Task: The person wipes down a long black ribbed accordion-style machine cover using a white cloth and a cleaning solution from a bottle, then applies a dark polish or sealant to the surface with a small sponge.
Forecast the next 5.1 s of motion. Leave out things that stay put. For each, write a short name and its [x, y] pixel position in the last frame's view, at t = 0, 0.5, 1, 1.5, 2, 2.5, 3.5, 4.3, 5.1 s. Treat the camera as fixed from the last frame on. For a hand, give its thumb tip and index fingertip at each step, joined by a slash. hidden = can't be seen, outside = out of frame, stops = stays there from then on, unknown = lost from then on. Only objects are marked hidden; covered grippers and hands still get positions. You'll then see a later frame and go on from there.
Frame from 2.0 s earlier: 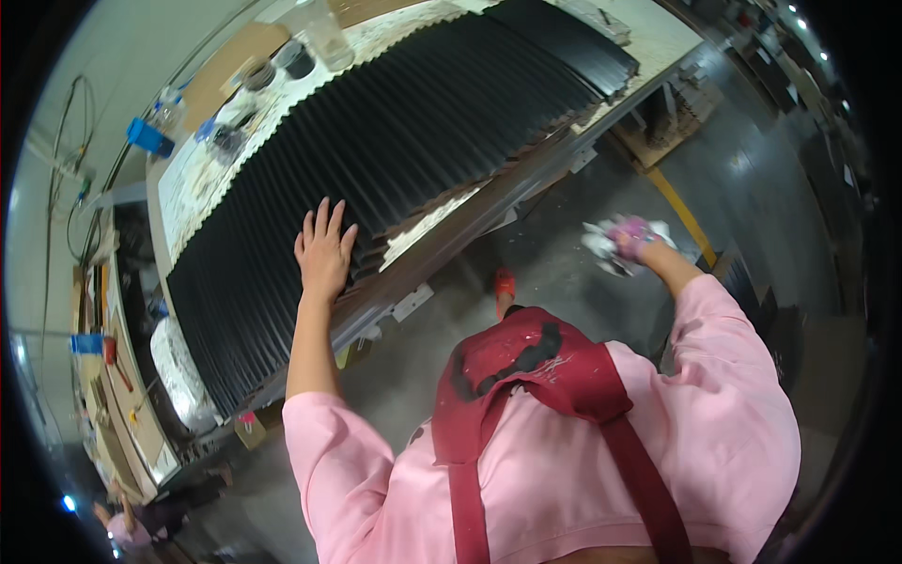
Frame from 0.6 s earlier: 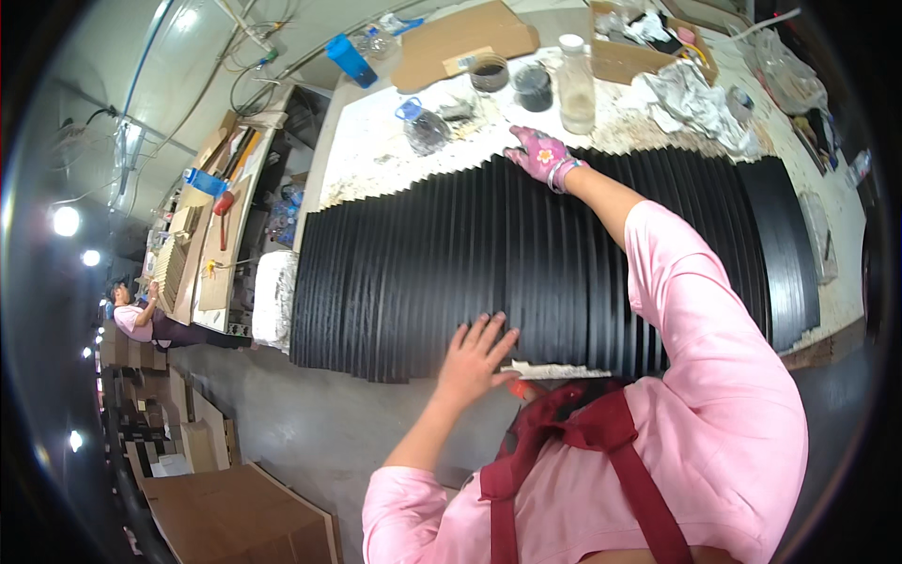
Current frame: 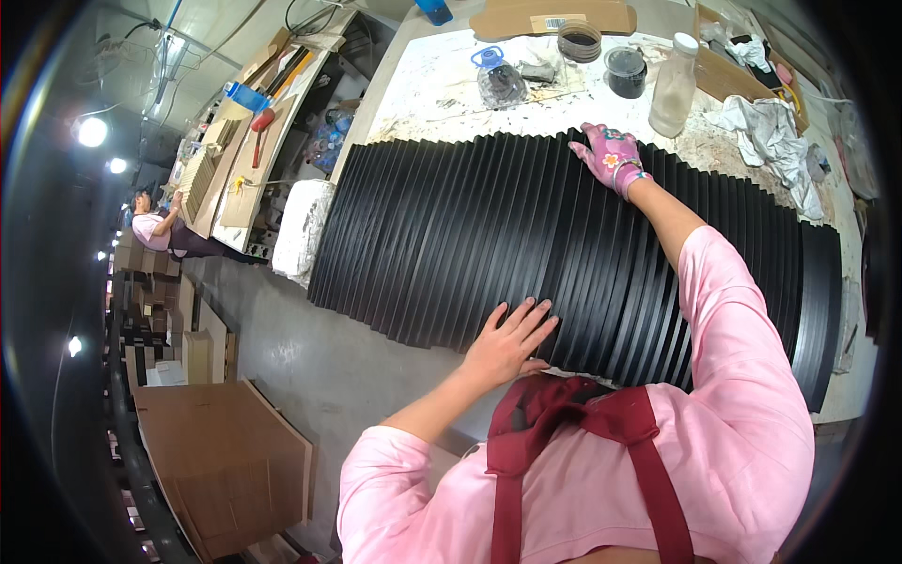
clear plastic bottle with blue cap: [500, 82] [500, 82] [499, 82] [440, 67] [442, 82] stops
small black-stained sponge: [536, 72] [536, 72] [536, 72] [536, 72] [536, 72] [533, 78] [525, 94] [558, 95] [511, 57]
thin black-coated applicator stick: hidden hidden hidden hidden hidden hidden hidden [506, 77] [494, 54]
left hand: [543, 366]/[553, 318] [522, 315]/[540, 281] [496, 58]/[493, 41] [443, 41]/[438, 29] [490, 45]/[490, 38] [547, 81]/[554, 69] [511, 114]/[505, 84] [506, 83]/[505, 75] [480, 47]/[479, 51]
right hand: [574, 146]/[588, 127] [565, 158]/[577, 128] [555, 185]/[566, 154] [556, 186]/[566, 155] [555, 188]/[565, 157] [549, 187]/[561, 158] [539, 124]/[541, 108] [570, 96]/[557, 99] [515, 69]/[528, 61]

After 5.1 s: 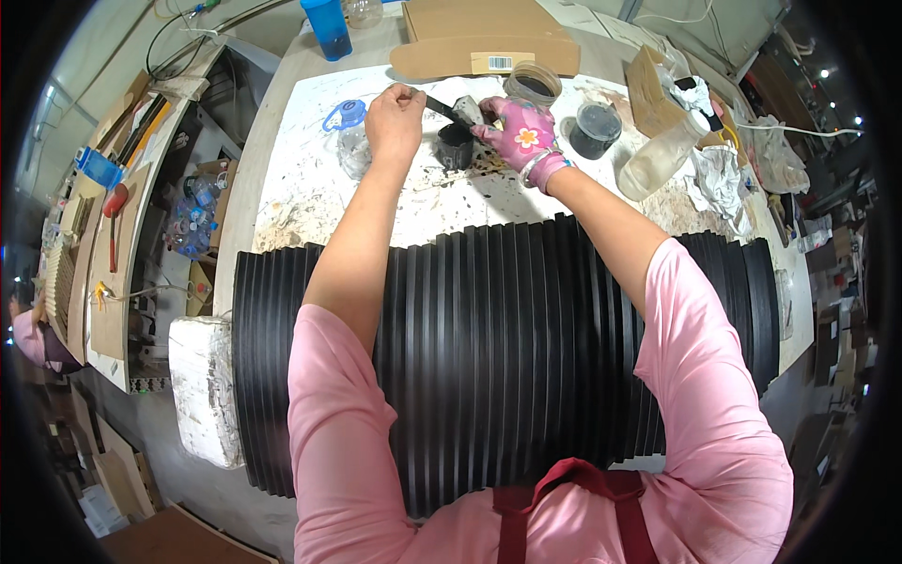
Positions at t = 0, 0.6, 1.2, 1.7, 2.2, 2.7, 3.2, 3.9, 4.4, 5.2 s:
thin black-coated applicator stick: [438, 106] [444, 118] [440, 117] [447, 125] [441, 121] [445, 114] [444, 121] [448, 129] hidden hidden
left hand: [422, 96]/[416, 101] [433, 108]/[424, 110] [430, 108]/[422, 113] [441, 116]/[433, 116] [433, 109]/[425, 108] [423, 107]/[416, 109] [438, 114]/[430, 117] [449, 122]/[442, 119] stops
right hand: [473, 130]/[484, 117] [461, 110]/[470, 106] [480, 110]/[478, 113] [466, 104]/[468, 106] [481, 119]/[478, 123] [469, 117]/[472, 113] [481, 103]/[481, 105] [484, 104]/[482, 105] [482, 115]/[482, 118] [496, 115]/[483, 117]

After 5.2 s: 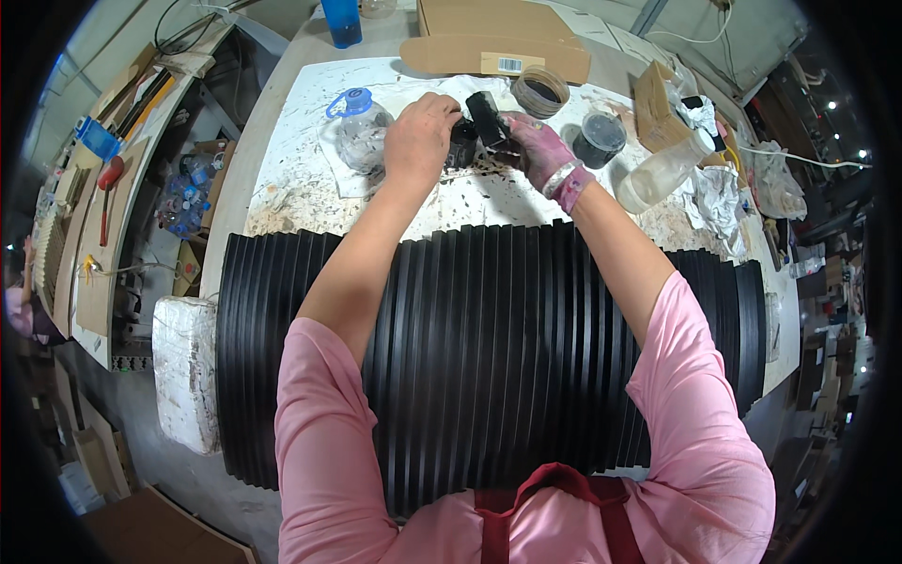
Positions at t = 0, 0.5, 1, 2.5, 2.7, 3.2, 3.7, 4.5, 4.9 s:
small black-stained sponge: [486, 118] [497, 118] [533, 148] [614, 297] [610, 293] [532, 150] [479, 128] [532, 172] [441, 293]
thin black-coated applicator stick: hidden [461, 118] hidden [439, 120] stops
left hand: [456, 115]/[452, 110] [455, 108]/[451, 105] [435, 113]/[422, 101] [525, 262]/[523, 237] [455, 284]/[454, 262] [432, 185]/[415, 156] [468, 161]/[432, 130] [413, 155]/[387, 130] [211, 431]/[212, 424]
right hand: [502, 115]/[489, 116] [500, 122]/[495, 122] [561, 151]/[545, 154] [633, 300]/[618, 292] [630, 298]/[616, 288] [540, 163]/[546, 146] [487, 137]/[489, 122] [556, 173]/[532, 174] [447, 302]/[438, 282]

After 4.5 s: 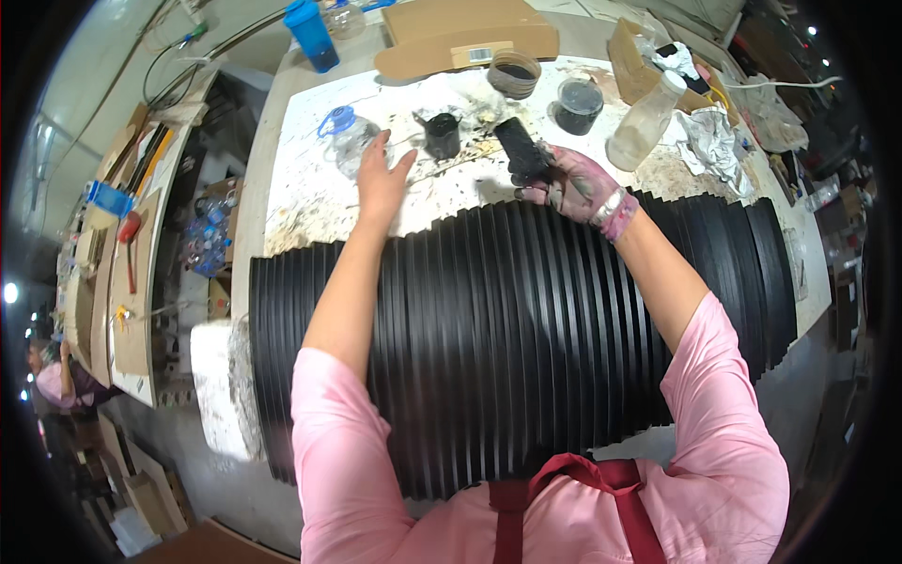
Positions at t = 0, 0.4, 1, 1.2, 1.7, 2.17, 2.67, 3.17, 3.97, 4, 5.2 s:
small black-stained sponge: [520, 148] [449, 271] [369, 210] [358, 222] [313, 280] [298, 280] [297, 250] [266, 263] [281, 454] [278, 453] [275, 387]
left hand: [410, 153]/[384, 134] [252, 430]/[253, 423] [310, 477]/[295, 456] [313, 473]/[305, 454] [295, 458]/[299, 442] [300, 457]/[303, 442] [294, 459]/[303, 446] stops
right hand: [542, 145]/[521, 149] [455, 278]/[446, 262] [366, 226]/[387, 197] [356, 237]/[377, 211] [317, 303]/[324, 280] [303, 302]/[308, 285] [301, 270]/[311, 250] [270, 274]/[276, 254] [296, 464]/[279, 441] [288, 447]/[274, 422] [288, 390]/[281, 374]

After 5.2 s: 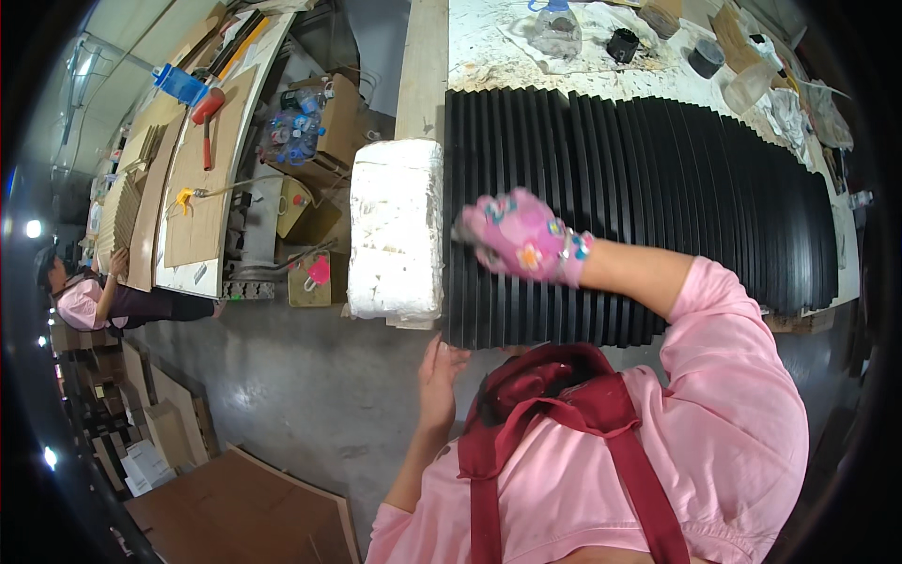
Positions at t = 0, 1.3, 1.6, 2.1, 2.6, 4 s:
small black-stained sponge: [465, 233] [502, 109] [466, 227] [475, 251] [506, 160] [464, 249]
left hand: [443, 344]/[450, 331] [448, 344]/[451, 328] [472, 358]/[453, 334] [467, 362]/[448, 331] [465, 358]/[452, 333] [445, 340]/[456, 330]
right hand: [484, 235]/[479, 216] [508, 131]/[510, 114] [483, 227]/[474, 200] [498, 236]/[490, 219] [529, 184]/[526, 165] [483, 249]/[471, 222]

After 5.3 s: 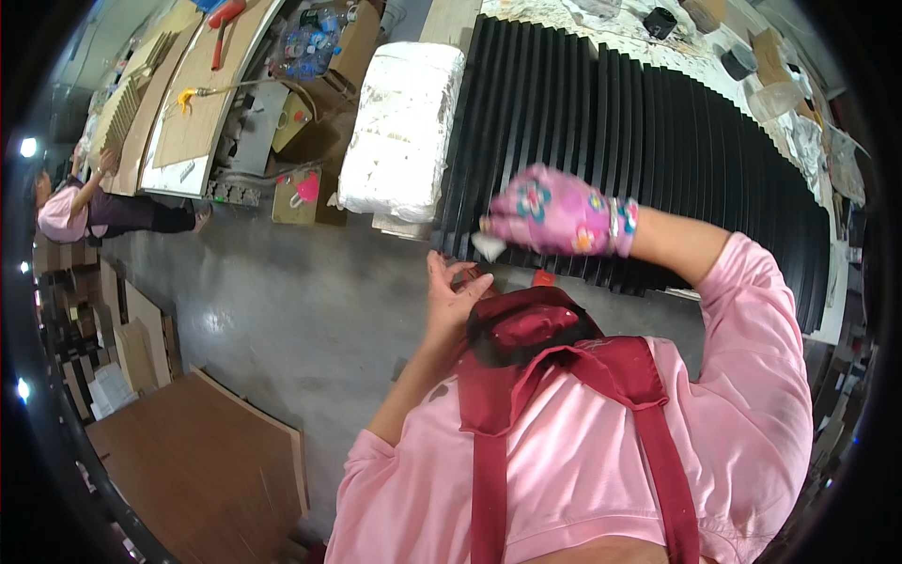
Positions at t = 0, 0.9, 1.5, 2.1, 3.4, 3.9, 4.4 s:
small black-stained sponge: [489, 244] [470, 239] [469, 103] [508, 3] [508, 137] [534, 63] [567, 11]
left hand: [488, 278]/[441, 245] [472, 270]/[435, 243] [449, 284]/[418, 263] [382, 130]/[365, 104] [382, 122]/[363, 105] [377, 129]/[356, 113] [374, 126]/[357, 108]
right hand: [518, 220]/[491, 205] [498, 209]/[481, 203] [493, 102]/[480, 92] [521, 11]/outside [529, 130]/[523, 129] [545, 79]/[541, 78] [565, 20]/[562, 21]

